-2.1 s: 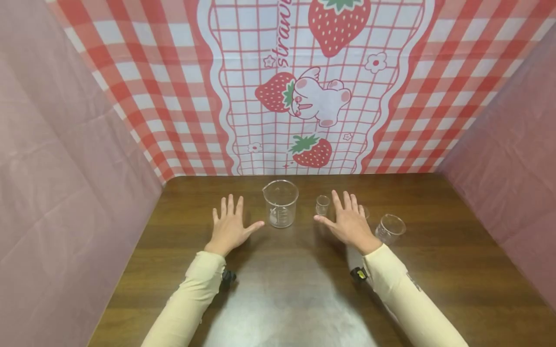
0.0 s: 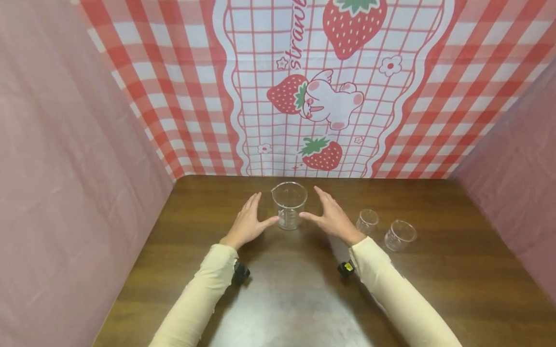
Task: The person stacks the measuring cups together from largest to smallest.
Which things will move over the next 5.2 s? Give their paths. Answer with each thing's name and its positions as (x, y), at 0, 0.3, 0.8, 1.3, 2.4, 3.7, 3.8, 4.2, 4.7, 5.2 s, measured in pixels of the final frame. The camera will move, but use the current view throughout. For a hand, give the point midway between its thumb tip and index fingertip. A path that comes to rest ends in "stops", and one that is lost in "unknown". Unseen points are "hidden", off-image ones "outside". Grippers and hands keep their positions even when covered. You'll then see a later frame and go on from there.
large glass beaker: (289, 205) (289, 205) (289, 207) (289, 206) (287, 207) (293, 215) (294, 218) (298, 227) (302, 238) (305, 249)
left hand: (275, 204) (278, 204) (285, 200) (288, 202) (287, 203) (292, 213) (292, 214) (297, 224) (301, 237) (304, 248)
right hand: (313, 200) (308, 201) (302, 202) (300, 201) (298, 203) (304, 211) (304, 212) (308, 222) (312, 235) (316, 247)

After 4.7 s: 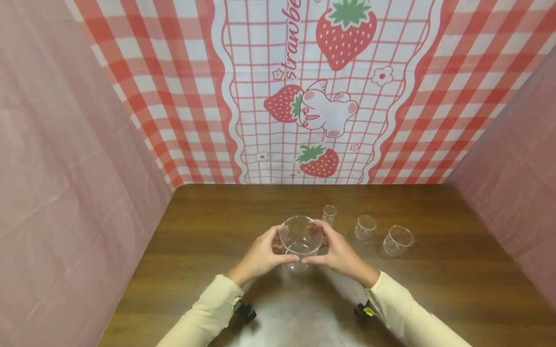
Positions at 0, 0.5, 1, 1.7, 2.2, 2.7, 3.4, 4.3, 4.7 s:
large glass beaker: (300, 243) (303, 254) stops
left hand: (299, 242) (302, 254) stops
right hand: (310, 240) (314, 252) (314, 256) (314, 255) (317, 252) (327, 220) (358, 202) (376, 206) (379, 208)

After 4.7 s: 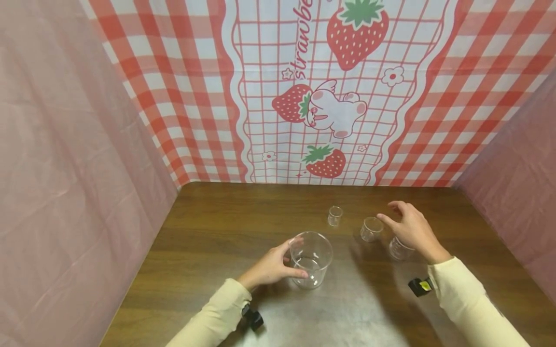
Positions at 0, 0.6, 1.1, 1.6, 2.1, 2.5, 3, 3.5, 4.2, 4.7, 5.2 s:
medium glass beaker: (403, 245) (403, 245) (403, 245) (403, 245) (401, 244) (401, 244) (402, 244) (402, 243) (402, 242) (402, 238) (401, 231)
right hand: (386, 210) (392, 213) (398, 220) (402, 233) (403, 239) (404, 241) (405, 242) (404, 240) (405, 233) (405, 230) (403, 223)

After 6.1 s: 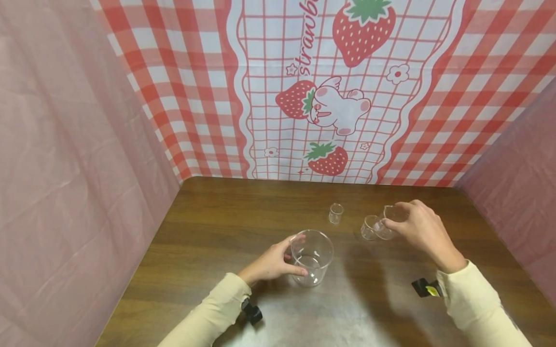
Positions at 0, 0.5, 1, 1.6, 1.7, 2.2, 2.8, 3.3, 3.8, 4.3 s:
medium glass beaker: (390, 223) (383, 220) (374, 217) (364, 217) (361, 216) (355, 217) (345, 220) (337, 224) (327, 232) (320, 240)
right hand: (392, 215) (385, 211) (376, 209) (366, 208) (364, 208) (357, 207) (348, 212) (337, 218) (328, 225) (320, 233)

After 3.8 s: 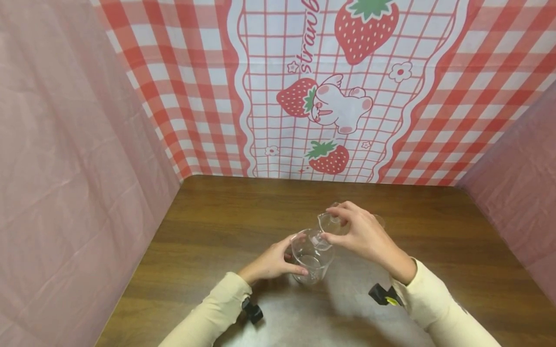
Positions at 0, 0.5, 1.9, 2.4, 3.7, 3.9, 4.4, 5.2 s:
medium glass beaker: (328, 231) (321, 240) (313, 252) (313, 254) (312, 262) stops
right hand: (329, 224) (321, 233) (311, 248) (312, 251) (307, 257) (306, 258) (308, 258) (306, 246)

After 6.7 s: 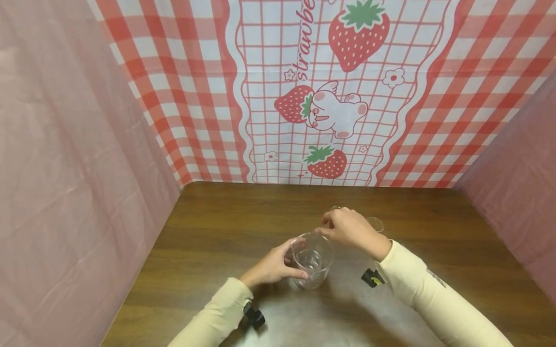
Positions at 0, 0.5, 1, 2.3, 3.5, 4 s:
right hand: (324, 228) (331, 224) (334, 216) (357, 211) (370, 221) (372, 226)

